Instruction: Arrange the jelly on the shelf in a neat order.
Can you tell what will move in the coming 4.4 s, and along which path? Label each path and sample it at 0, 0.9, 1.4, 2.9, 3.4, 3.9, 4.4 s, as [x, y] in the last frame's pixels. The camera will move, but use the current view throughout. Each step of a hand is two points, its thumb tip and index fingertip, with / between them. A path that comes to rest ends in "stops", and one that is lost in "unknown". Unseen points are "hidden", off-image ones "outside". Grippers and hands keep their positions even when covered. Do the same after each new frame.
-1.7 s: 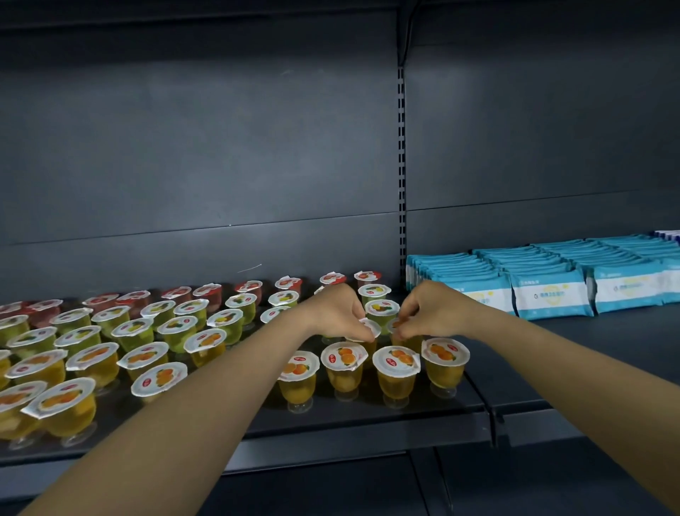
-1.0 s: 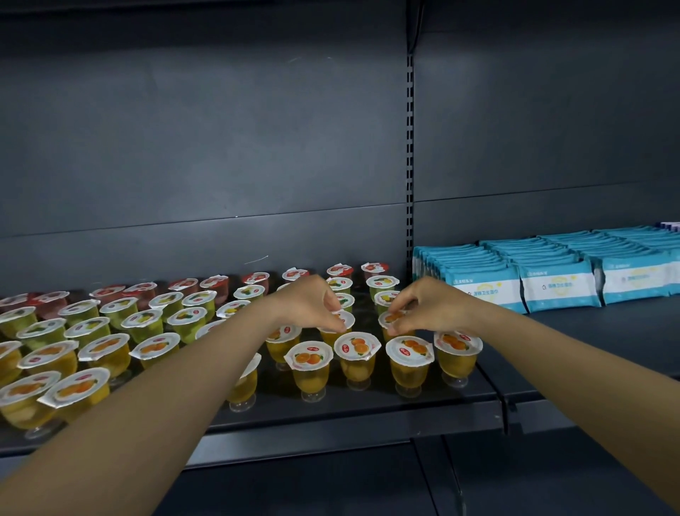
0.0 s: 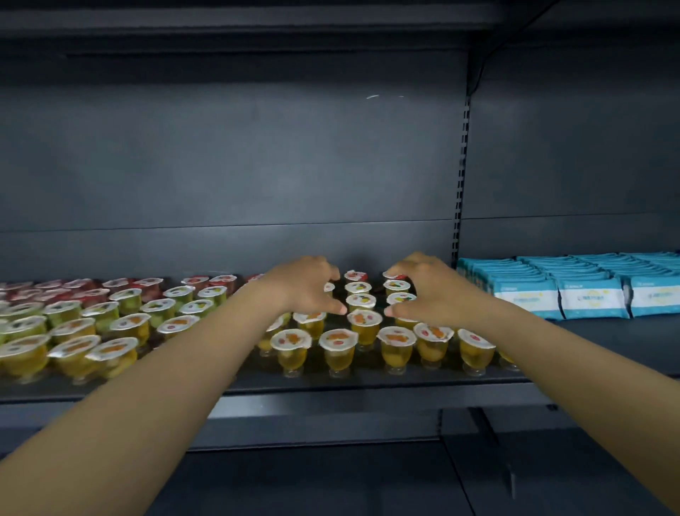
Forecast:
left hand: [347, 306]/[343, 271] outside outside outside outside outside outside
right hand: [382, 309]/[383, 270] outside outside outside outside outside outside

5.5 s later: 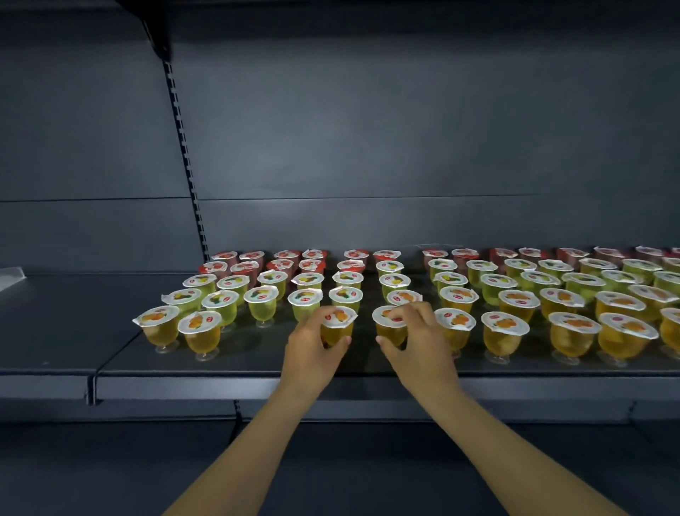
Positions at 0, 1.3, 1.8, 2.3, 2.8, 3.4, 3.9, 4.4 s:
orange jelly cup: [337, 325] [246, 327] stops
orange jelly cup: [392, 325] [293, 327] stops
orange jelly cup: [455, 329] [455, 329] [455, 329] [455, 329] [451, 324] [349, 326] stops
orange jelly cup: [504, 333] [504, 333] [504, 333] [504, 333] [499, 327] [406, 329] stops
left hand: [349, 338]/[339, 306] [248, 336]/[236, 297] [351, 337]/[339, 290] [487, 361]/[461, 318] [468, 339]/[442, 311] [364, 332]/[343, 318] [360, 330]/[343, 318] [405, 363]/[386, 328]
right hand: [378, 334]/[387, 309] [290, 342]/[295, 309] [396, 361]/[404, 305] [539, 375]/[533, 315] [487, 342]/[501, 313] [394, 343]/[406, 312] [395, 346]/[409, 311] [475, 363]/[480, 319]

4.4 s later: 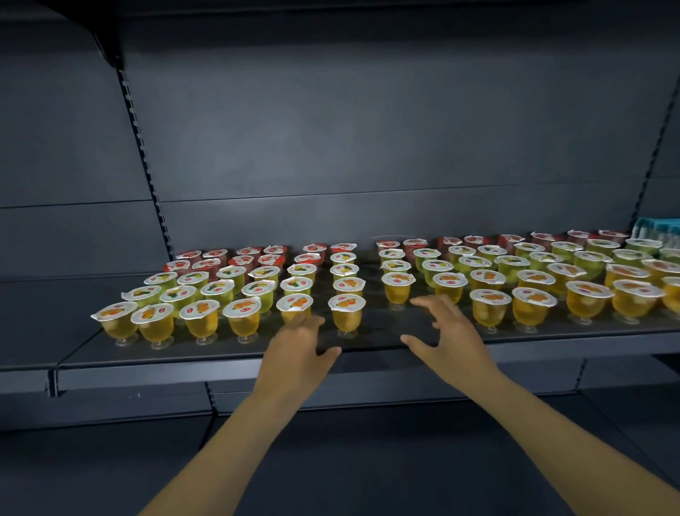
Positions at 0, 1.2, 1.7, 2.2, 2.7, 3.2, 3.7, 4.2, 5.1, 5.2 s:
orange jelly cup: [490, 307] [479, 305] [418, 298] [404, 305] stops
orange jelly cup: [532, 305] [518, 304] [472, 298] [459, 305] stops
orange jelly cup: [588, 299] [588, 299] [588, 299] [588, 299] [588, 299] [588, 299] [584, 297] [510, 300] stops
orange jelly cup: [634, 299] [634, 299] [634, 299] [634, 299] [634, 299] [634, 299] [634, 294] [555, 300] [545, 303] [543, 303]
left hand: [340, 339]/[325, 310] [505, 313]/[481, 292] [438, 302]/[414, 282] [419, 309]/[400, 292] [502, 291]/[483, 239] [618, 287]/[592, 237] [603, 304]/[567, 276] [528, 310]/[495, 280] [636, 300]/[620, 250] [665, 300]/[650, 251]
right hand: [402, 336]/[408, 298] [526, 315]/[529, 291] [473, 309]/[478, 287] [455, 317]/[460, 294] [557, 290]/[560, 246] [670, 280]/[661, 237] [627, 303]/[626, 281] [551, 314]/[553, 288] outside outside

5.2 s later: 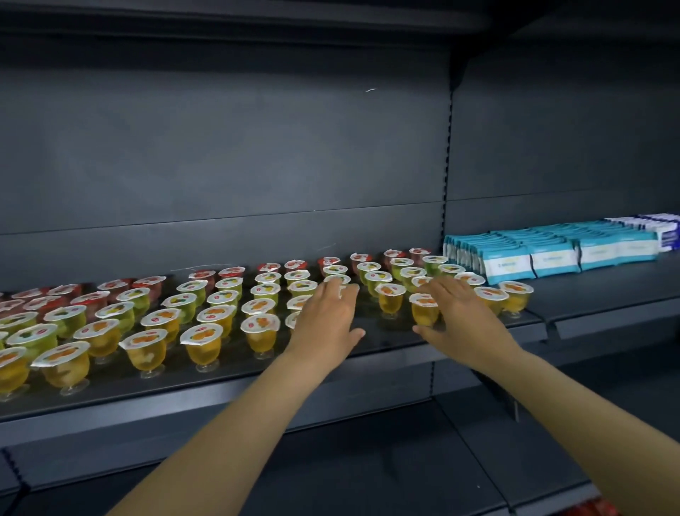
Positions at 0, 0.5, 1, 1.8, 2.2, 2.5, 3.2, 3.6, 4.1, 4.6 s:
orange jelly cup: [425, 309] [428, 306] [423, 306] [369, 309] [355, 314] stops
orange jelly cup: [454, 300] [454, 299] [449, 300] [412, 309] [397, 313] stops
orange jelly cup: [490, 299] [490, 299] [490, 299] [490, 299] [490, 299] [490, 299] [490, 299] [490, 297] [451, 295] [446, 301]
orange jelly cup: [515, 296] [515, 296] [515, 296] [515, 296] [515, 296] [515, 296] [515, 296] [520, 292] [492, 294] [489, 299]
left hand: [366, 321]/[359, 275] [439, 308]/[410, 277] [437, 314]/[413, 291] [385, 317]/[358, 294] [366, 317]/[349, 301] [370, 317]/[346, 290] [487, 284]/[477, 245] [505, 305]/[477, 281] [463, 301]/[439, 281] [457, 306]/[436, 287]
right hand: [411, 323]/[416, 279] [456, 307]/[452, 279] [450, 303]/[444, 285] [410, 312]/[406, 295] [395, 317]/[389, 298] [396, 317]/[392, 285] [512, 288]/[508, 252] [518, 302]/[512, 279] [491, 303]/[488, 286] [485, 308]/[483, 289]

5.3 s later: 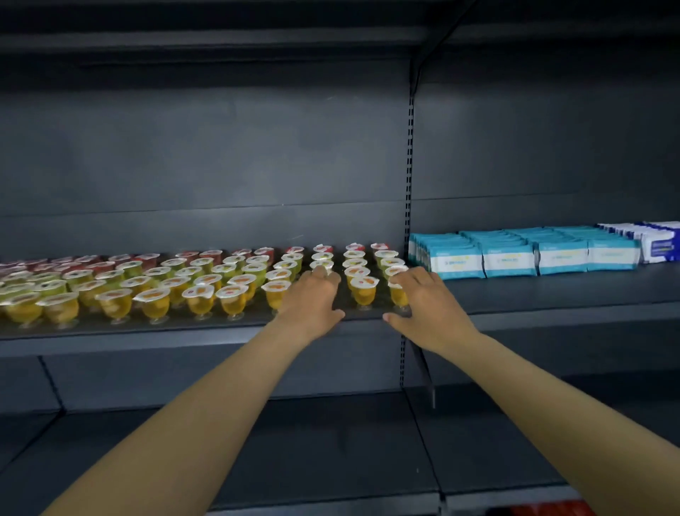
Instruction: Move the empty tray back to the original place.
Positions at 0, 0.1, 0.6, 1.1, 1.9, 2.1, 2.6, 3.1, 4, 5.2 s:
left hand: [343, 309]/[337, 276] [321, 343]/[315, 304] outside outside outside outside outside outside unknown
right hand: [382, 312]/[390, 275] [364, 346]/[375, 306] outside/[314, 499] outside outside outside outside outside unknown

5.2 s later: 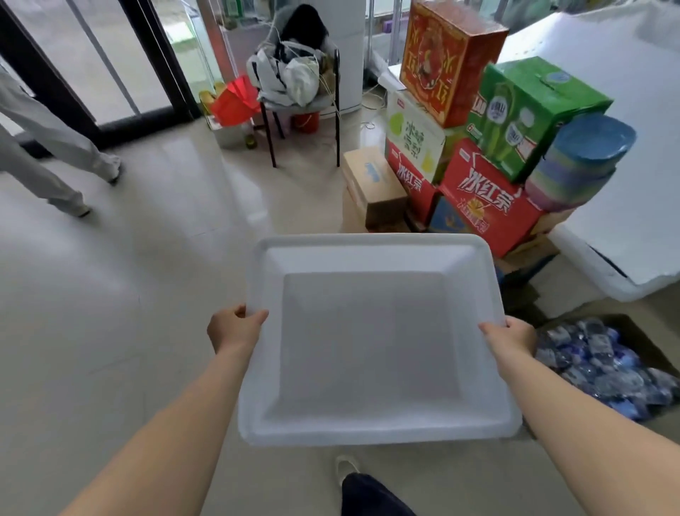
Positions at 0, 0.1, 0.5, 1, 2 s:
white plastic tray: [375, 338] [350, 306] [284, 215] [294, 159] [364, 157]
left hand: [266, 310]/[261, 311] [246, 278]/[243, 278] [205, 182]/[203, 183] [249, 116]/[246, 118] [355, 128]/[350, 128]
right hand: [482, 322]/[484, 325] [453, 291]/[454, 295] [369, 220]/[368, 223] [355, 184]/[356, 187] [387, 185]/[387, 189]

